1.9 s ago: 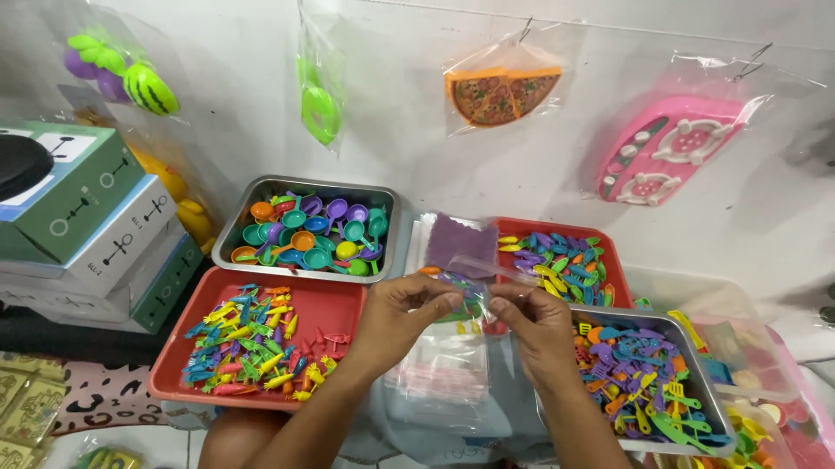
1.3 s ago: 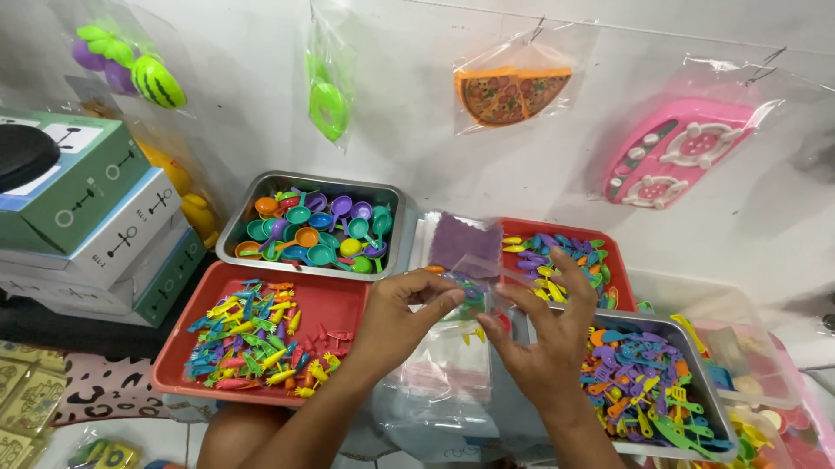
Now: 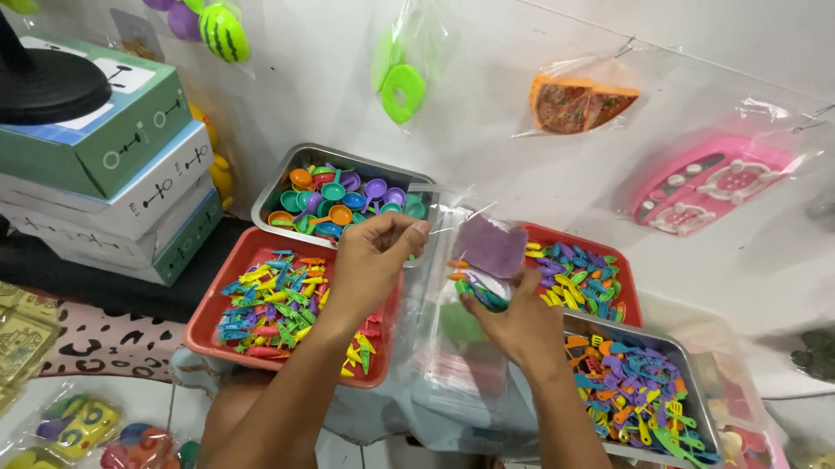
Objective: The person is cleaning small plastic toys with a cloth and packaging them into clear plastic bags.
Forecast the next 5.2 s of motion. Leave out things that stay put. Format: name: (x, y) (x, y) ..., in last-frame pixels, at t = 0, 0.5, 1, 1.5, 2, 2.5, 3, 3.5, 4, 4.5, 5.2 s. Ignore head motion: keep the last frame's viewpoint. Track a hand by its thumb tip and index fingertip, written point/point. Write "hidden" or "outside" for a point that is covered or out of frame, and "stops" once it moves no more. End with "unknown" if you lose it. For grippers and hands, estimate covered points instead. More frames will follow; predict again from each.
clear plastic bag: (437, 267) (465, 269) (496, 277) (494, 262) (497, 270) (506, 292) (515, 301) (520, 303) stops
green toy stove: (462, 323) (498, 301) (514, 276) (500, 295) (601, 250) (556, 253) (539, 268) (537, 279) (538, 268) (522, 284) (509, 299)
left hand: (424, 227)/(428, 231) (439, 235)/(445, 237) (486, 272)/(494, 275) (482, 276)/(482, 257) (488, 278)/(489, 269) (508, 297)/(513, 291) (510, 297)/(512, 288) (504, 295)/(512, 279) (509, 301)/(511, 272) (507, 296)/(512, 288) (511, 302)/(517, 281)
right hand: (461, 299)/(514, 283) (531, 269)/(506, 299) (497, 306)/(556, 243) (529, 312)/(537, 288) (618, 286)/(617, 271) (581, 273)/(607, 235) (579, 281)/(586, 254) (579, 289)/(586, 262) (580, 272)/(579, 251) (565, 284)/(561, 258) (552, 307)/(550, 286)

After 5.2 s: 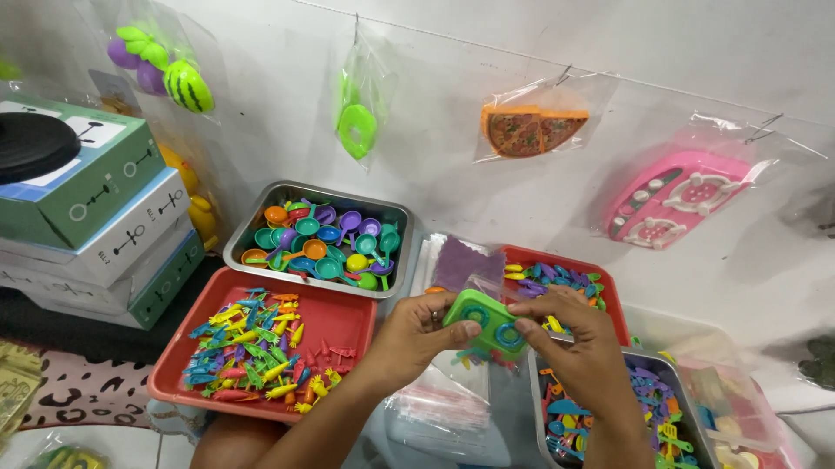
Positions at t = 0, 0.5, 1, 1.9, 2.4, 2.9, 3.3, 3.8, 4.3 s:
clear plastic bag: (485, 326) (490, 331) (490, 327) (491, 335) (485, 326) (492, 314) (487, 316) (483, 319) (454, 333)
green toy stove: (487, 324) (493, 333) (482, 335) (480, 348) (479, 336) (476, 336) (475, 336) (465, 356) (440, 388)
left hand: (473, 330)/(482, 308) (480, 330)/(492, 308) (470, 317)/(479, 304) (481, 333)/(487, 320) (483, 336)/(487, 309) (472, 322)/(476, 313) (477, 323)/(480, 315) (480, 335)/(484, 324) (460, 301)/(460, 277)
right hand: (516, 334)/(513, 312) (500, 346)/(500, 319) (516, 331)/(543, 282) (499, 356)/(501, 340) (507, 337)/(513, 328) (501, 330)/(503, 320) (508, 328)/(508, 327) (490, 354)/(495, 323) (457, 371)/(456, 354)

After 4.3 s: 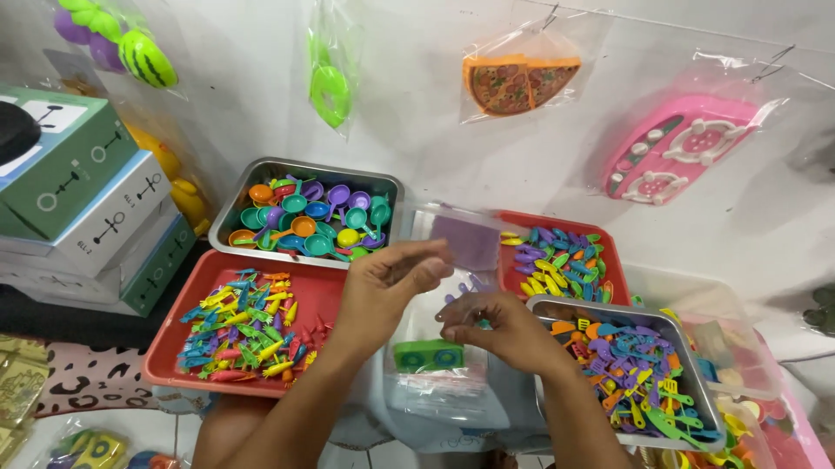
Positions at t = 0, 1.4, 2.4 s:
clear plastic bag: (441, 300) (422, 274) (466, 306)
green toy stove: (429, 356) (400, 337) (443, 339)
bunch of purple toy utensils: (467, 287) (467, 265) (540, 245)
left hand: (445, 267)/(445, 243) (409, 237)/(417, 224) (474, 304)/(483, 290)
right hand: (449, 338)/(448, 322) (492, 269)/(489, 256) (581, 262)/(604, 253)

